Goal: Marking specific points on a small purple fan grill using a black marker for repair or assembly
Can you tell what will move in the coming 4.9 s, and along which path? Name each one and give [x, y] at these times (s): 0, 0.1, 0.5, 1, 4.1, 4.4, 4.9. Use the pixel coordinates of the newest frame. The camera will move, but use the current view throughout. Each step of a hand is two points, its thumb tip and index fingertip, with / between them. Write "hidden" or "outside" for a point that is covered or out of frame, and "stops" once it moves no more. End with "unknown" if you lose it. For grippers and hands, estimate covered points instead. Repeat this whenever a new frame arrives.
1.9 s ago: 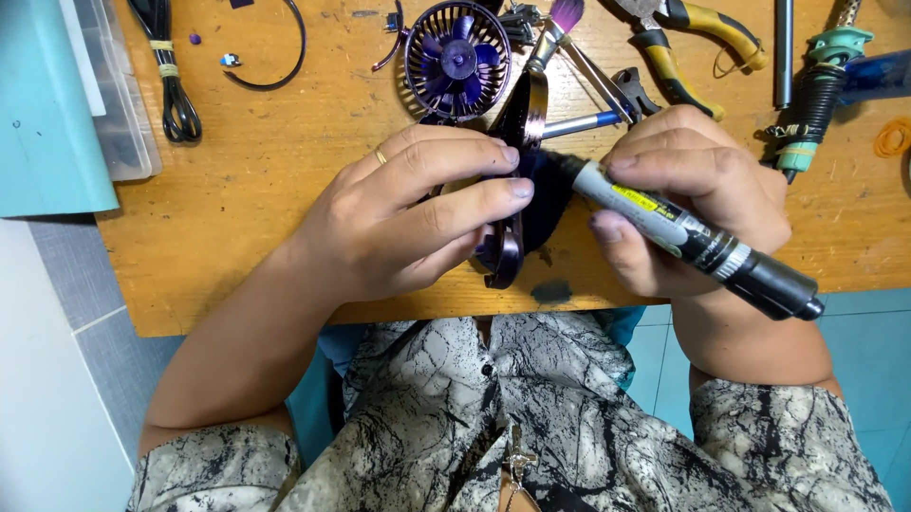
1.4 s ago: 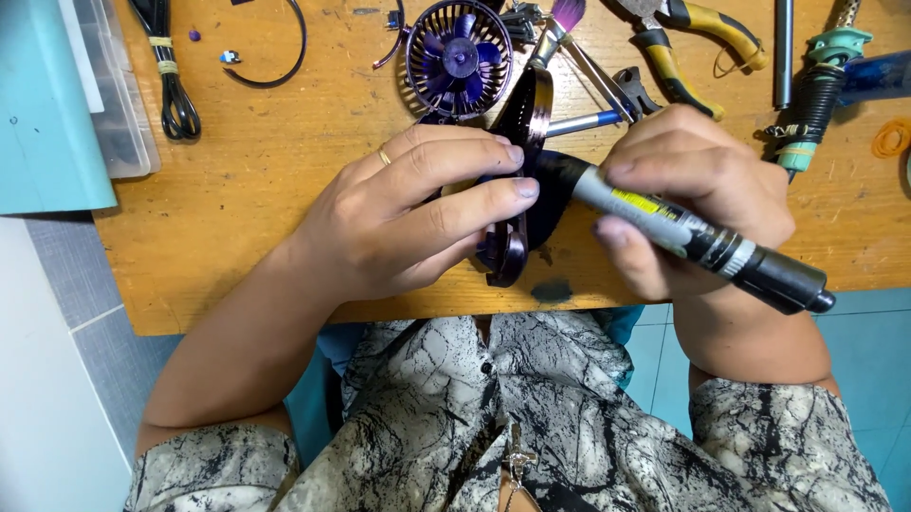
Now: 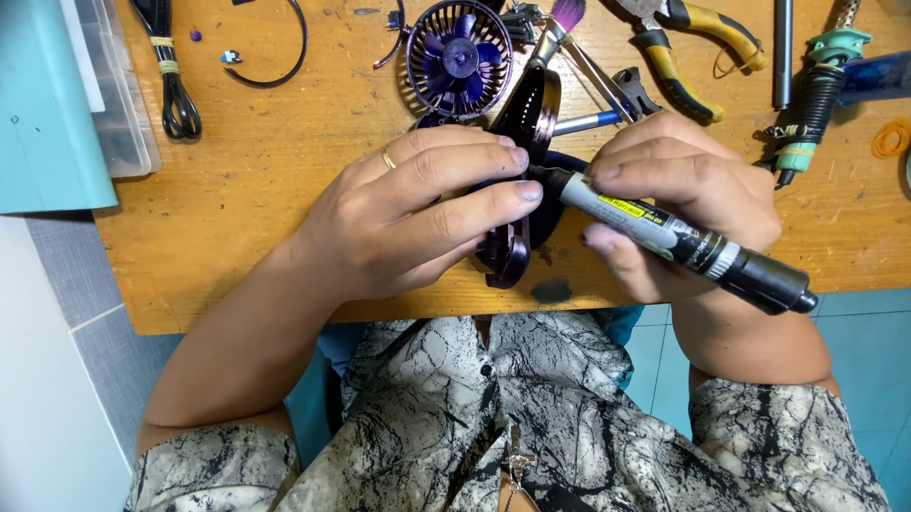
black marker with grey label: [676, 239] [676, 224] [683, 230] [660, 255] outside [766, 187] [660, 224]
purple fan front grill with handle: [527, 174] [527, 171] [531, 173] [521, 162] [493, 165] [503, 152] [513, 164]
left hand: [497, 198]/[528, 191] [497, 196]/[529, 193] [499, 196]/[530, 195] [480, 218]/[512, 171] [485, 212]/[480, 134] [492, 212]/[485, 131] [482, 214]/[510, 152]
right hand: [586, 216]/[611, 183] [591, 209]/[615, 176] [596, 209]/[619, 169] [577, 235]/[595, 199] outside [717, 174]/[701, 99] [585, 216]/[588, 169]

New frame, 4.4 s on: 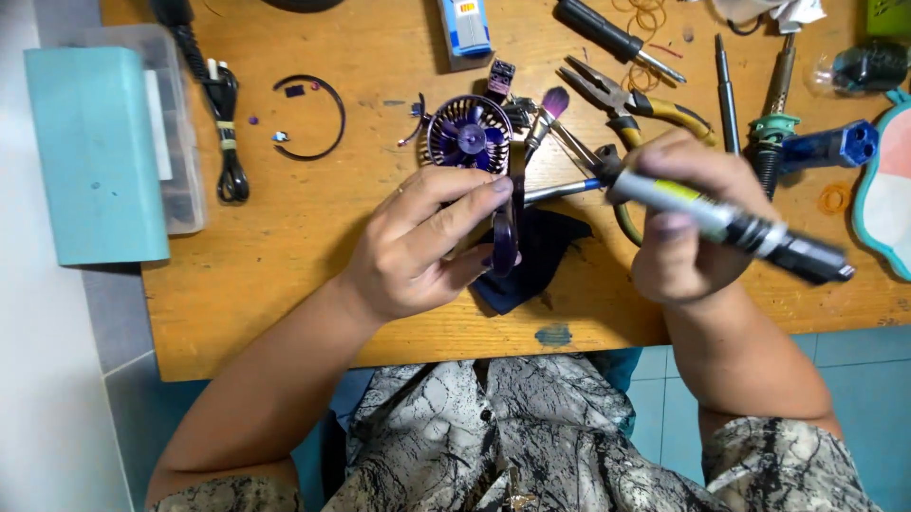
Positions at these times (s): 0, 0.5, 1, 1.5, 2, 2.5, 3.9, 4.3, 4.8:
black marker with grey label: [723, 223] [644, 257] [648, 251] [645, 264] [638, 269] [664, 246] [657, 256] [666, 249] [673, 252]
purple fan front grill with handle: [511, 199] [519, 209] [526, 215] [515, 207] [512, 203] [495, 197] [511, 210] [515, 213] [522, 220]
left hand: [502, 249]/[496, 183] [495, 249]/[516, 199] [502, 255]/[525, 209] [495, 245]/[504, 198] [504, 242]/[501, 197] [508, 232]/[474, 148] [507, 246]/[500, 175] [503, 252]/[511, 193] [495, 261]/[518, 212]
right hand: [684, 214]/[666, 157] [581, 252]/[580, 213] [583, 246]/[583, 211] [577, 253]/[579, 225] [569, 267]/[576, 233] [599, 248]/[594, 209] [588, 257]/[581, 219] [595, 253]/[589, 218] [596, 250]/[590, 215]

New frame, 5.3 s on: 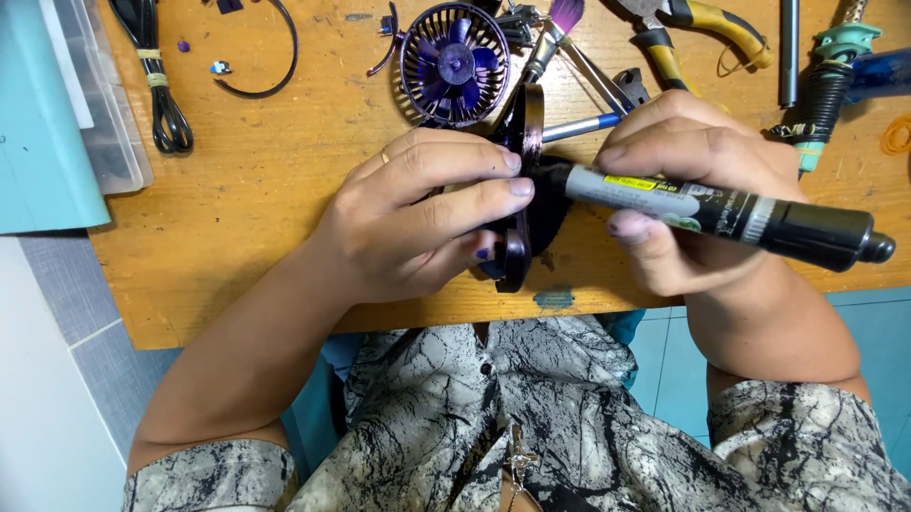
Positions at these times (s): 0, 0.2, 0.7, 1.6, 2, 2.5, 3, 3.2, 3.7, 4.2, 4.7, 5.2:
black marker with grey label: [715, 212] [763, 197] [799, 124] [675, 127] [660, 128] [660, 203] [856, 174] [739, 213] [701, 194] [704, 198] [704, 198] [691, 200]
purple fan front grill with handle: [522, 182] [520, 181] [439, 86] [500, 117] [501, 120] [503, 219] [495, 112] [505, 126] [507, 132] [509, 135] stops
left hand: [488, 241]/[523, 193] [487, 242]/[519, 198] [351, 104]/[352, 21] [434, 117]/[446, 93] [438, 127]/[436, 90] [436, 229]/[495, 210] [491, 204]/[495, 139] [485, 204]/[494, 155] [481, 207]/[485, 164] [480, 209]/[488, 162] stops
right hand: [623, 205]/[614, 160] [676, 191]/[679, 122] [729, 133]/[793, 76] [579, 152]/[672, 119] [587, 131]/[656, 112] [610, 226]/[629, 221] [764, 208]/[851, 141] [673, 200]/[673, 129] [632, 173]/[639, 131] [633, 176]/[638, 133] [630, 176]/[636, 133] [625, 180]/[633, 134]

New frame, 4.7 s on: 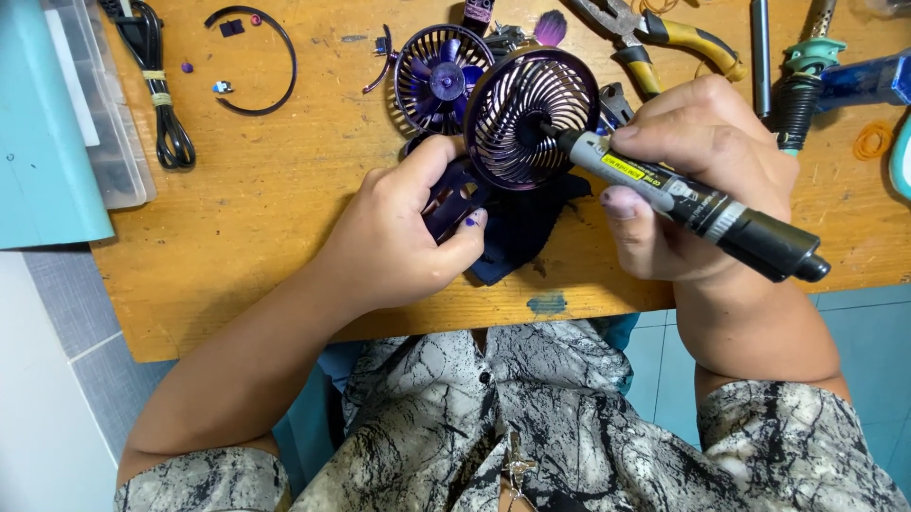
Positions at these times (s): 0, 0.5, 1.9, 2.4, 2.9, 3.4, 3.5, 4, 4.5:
right hand: [619, 181]/[624, 141] [614, 184]/[621, 142] [606, 194]/[611, 155] [610, 191]/[611, 156] [606, 192]/[607, 153] [616, 193]/[615, 153] [614, 188]/[615, 152] [615, 192]/[616, 156] [620, 186]/[622, 150]

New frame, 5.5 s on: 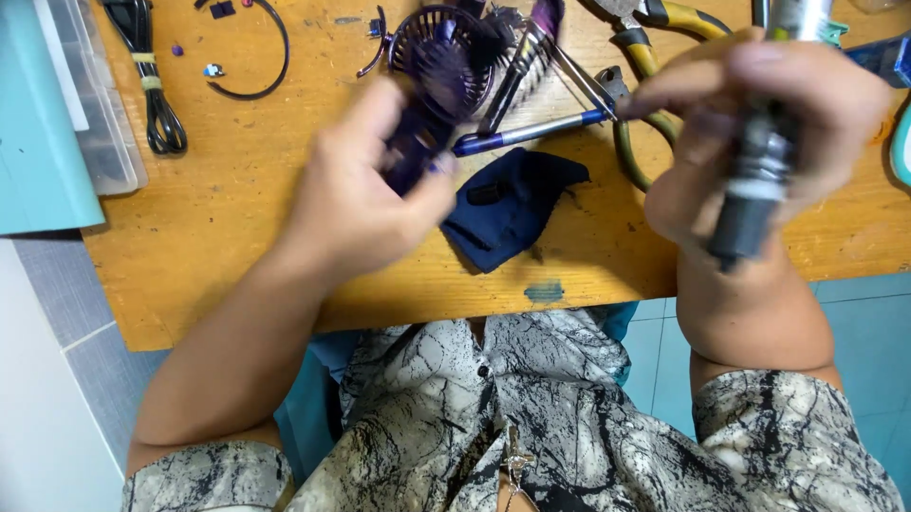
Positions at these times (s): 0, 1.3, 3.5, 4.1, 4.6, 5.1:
black marker with grey label: [772, 128] [623, 117] [635, 72] [680, 87] [650, 135] [682, 191]
purple fan front grill with handle: [458, 85] [492, 209] stops
purple fan housing with blades: [441, 61] [441, 61] [441, 61] [441, 61] [448, 79] [491, 78]
black marker cap: [485, 193] [538, 115] [524, 106] [524, 106] [524, 106] hidden
left hand: [445, 167]/[439, 131] [483, 268]/[446, 191] outside [416, 87]/[320, 83] [444, 157]/[385, 105] [446, 162]/[425, 81]
right hand: [710, 134]/[724, 74] [552, 119]/[580, 83] [568, 116]/[584, 56] [640, 126]/[656, 13] [614, 140]/[602, 75] [629, 195]/[643, 140]

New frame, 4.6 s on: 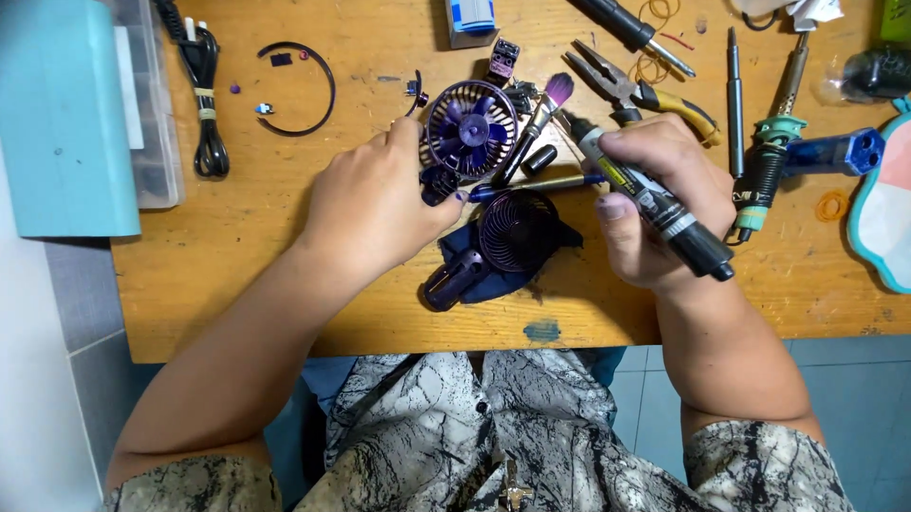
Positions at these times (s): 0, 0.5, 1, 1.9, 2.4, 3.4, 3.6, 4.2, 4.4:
black marker with grey label: [648, 196] [673, 245] [627, 242] [616, 241] [620, 237] [620, 244] [616, 241] [620, 242] [607, 245]
purple fan housing with blades: [470, 131] [512, 134] [522, 150] [525, 153] [524, 151] [523, 145] [523, 143] stops
left hand: [461, 197]/[411, 147] [465, 203]/[454, 133] [471, 209]/[465, 147] stops
right hand: [618, 198]/[608, 144] [629, 245]/[642, 199] [579, 233]/[590, 195] [568, 237]/[584, 193] [567, 239]/[578, 193] [568, 242]/[577, 195] [563, 242]/[574, 197] stops

